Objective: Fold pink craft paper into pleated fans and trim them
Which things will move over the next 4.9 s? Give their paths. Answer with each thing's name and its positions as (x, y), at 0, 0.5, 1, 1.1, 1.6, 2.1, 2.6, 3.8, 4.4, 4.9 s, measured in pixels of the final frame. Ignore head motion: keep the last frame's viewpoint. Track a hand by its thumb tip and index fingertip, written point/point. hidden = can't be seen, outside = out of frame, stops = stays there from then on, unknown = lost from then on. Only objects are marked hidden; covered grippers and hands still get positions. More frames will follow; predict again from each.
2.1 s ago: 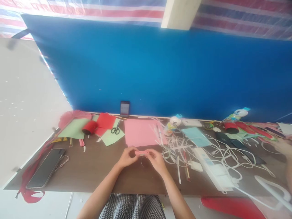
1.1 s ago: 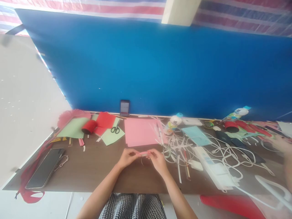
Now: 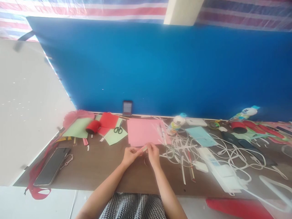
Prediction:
pleated pink paper: (142, 150) (140, 147) (138, 145) (137, 146) (140, 145) (148, 138) (148, 137) (151, 137) stops
red thread spool: (93, 127) (93, 127) (93, 127) (93, 127) (93, 127) (97, 125) (126, 130) (139, 146) (132, 144) (131, 144)
left hand: (143, 151)/(142, 151) (139, 148)/(138, 149) (134, 146)/(134, 145) (134, 146)/(134, 145) (105, 131)/(104, 127) (100, 128)/(93, 123) (121, 130)/(123, 128) (133, 142)/(140, 141) (129, 139)/(136, 141) (130, 141)/(135, 143)
right hand: (148, 143)/(146, 147) (146, 141)/(142, 143) (140, 143)/(138, 139) (141, 145)/(138, 142) (146, 145)/(144, 146) (151, 143)/(146, 142) (145, 145)/(145, 142) (140, 147)/(143, 139) (140, 148)/(139, 145) (137, 153)/(136, 151)

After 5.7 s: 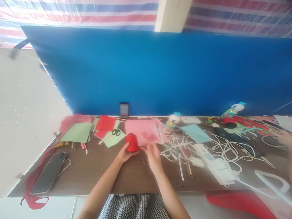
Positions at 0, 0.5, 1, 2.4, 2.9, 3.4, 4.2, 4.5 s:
red thread spool: (132, 143) (128, 142) (132, 148) (117, 142) (95, 143) (97, 140) (104, 137) (103, 137)
black-handled scissors: (116, 131) (116, 131) (116, 131) (116, 131) (114, 131) (115, 138) (116, 157) (122, 161)
left hand: (129, 142)/(135, 141) (131, 143)/(129, 138) (134, 152)/(136, 141) (120, 141)/(119, 134) (100, 142)/(95, 137) (99, 138)/(98, 134) (105, 134)/(107, 131) (103, 134)/(105, 131)
right hand: (150, 144)/(147, 146) (146, 152)/(145, 154) (138, 158)/(140, 164) (142, 146)/(142, 149) (115, 131)/(117, 132) unknown

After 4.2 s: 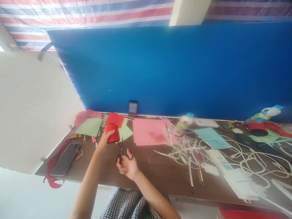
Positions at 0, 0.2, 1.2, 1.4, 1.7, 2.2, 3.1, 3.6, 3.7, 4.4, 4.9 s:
red thread spool: (113, 133) (112, 133) (120, 135) (120, 135) (120, 135) (116, 132) (109, 129) stops
black-handled scissors: (123, 153) (128, 157) (131, 151) (131, 151) (132, 154) (142, 151) (142, 140) (137, 132) stops
left hand: (114, 131)/(115, 127) (112, 130)/(114, 127) (119, 131)/(122, 130) (119, 130)/(122, 130) (119, 130)/(123, 129) (118, 130)/(116, 126) (132, 145)/(131, 146) (126, 140)/(126, 142) (127, 140)/(126, 142) (143, 144)/(145, 146) (151, 143)/(153, 147)
right hand: (129, 148)/(121, 159) (133, 153)/(126, 164) (136, 149)/(128, 159) (137, 149)/(129, 159) (137, 150)/(131, 160) (147, 148)/(141, 155) (141, 143)/(143, 147) (137, 139)/(134, 137) (133, 142)/(132, 139) (149, 145)/(148, 146) (159, 137)/(158, 140)

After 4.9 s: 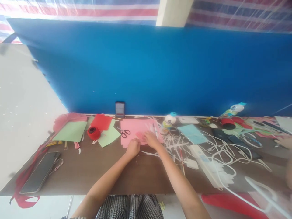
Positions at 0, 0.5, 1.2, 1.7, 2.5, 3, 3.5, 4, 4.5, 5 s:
pleated pink paper: (143, 137) (142, 136) (138, 139) (135, 143) (137, 140) (136, 138) (136, 138) (132, 141) (132, 143) (133, 143)
left hand: (138, 143)/(140, 146) (140, 145)/(143, 145) (133, 139)/(135, 138) (131, 139)/(133, 140) (132, 144)/(135, 145) (132, 143)/(134, 143) (134, 144)/(134, 146) (131, 143)/(132, 145) (132, 146)/(133, 144) (132, 148)/(134, 145)
right hand: (146, 137)/(144, 139) (144, 138)/(144, 139) (138, 138)/(137, 138) (135, 140)/(133, 139) (134, 141)/(135, 142) (134, 142)/(134, 143) (137, 142)/(135, 143) (136, 144)/(135, 146) (134, 146)/(133, 148) (135, 146)/(134, 149)

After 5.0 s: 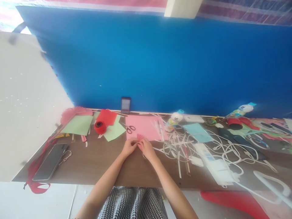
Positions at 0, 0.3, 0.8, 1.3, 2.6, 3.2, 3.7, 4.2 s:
pleated pink paper: (139, 139) (139, 140) (140, 145) (140, 145) (140, 142) (141, 147) stops
right hand: (141, 142)/(140, 145) (139, 141)/(140, 144) (142, 138)/(139, 138) (139, 142)/(138, 143) (139, 143)/(139, 146) (138, 143)/(138, 143) stops

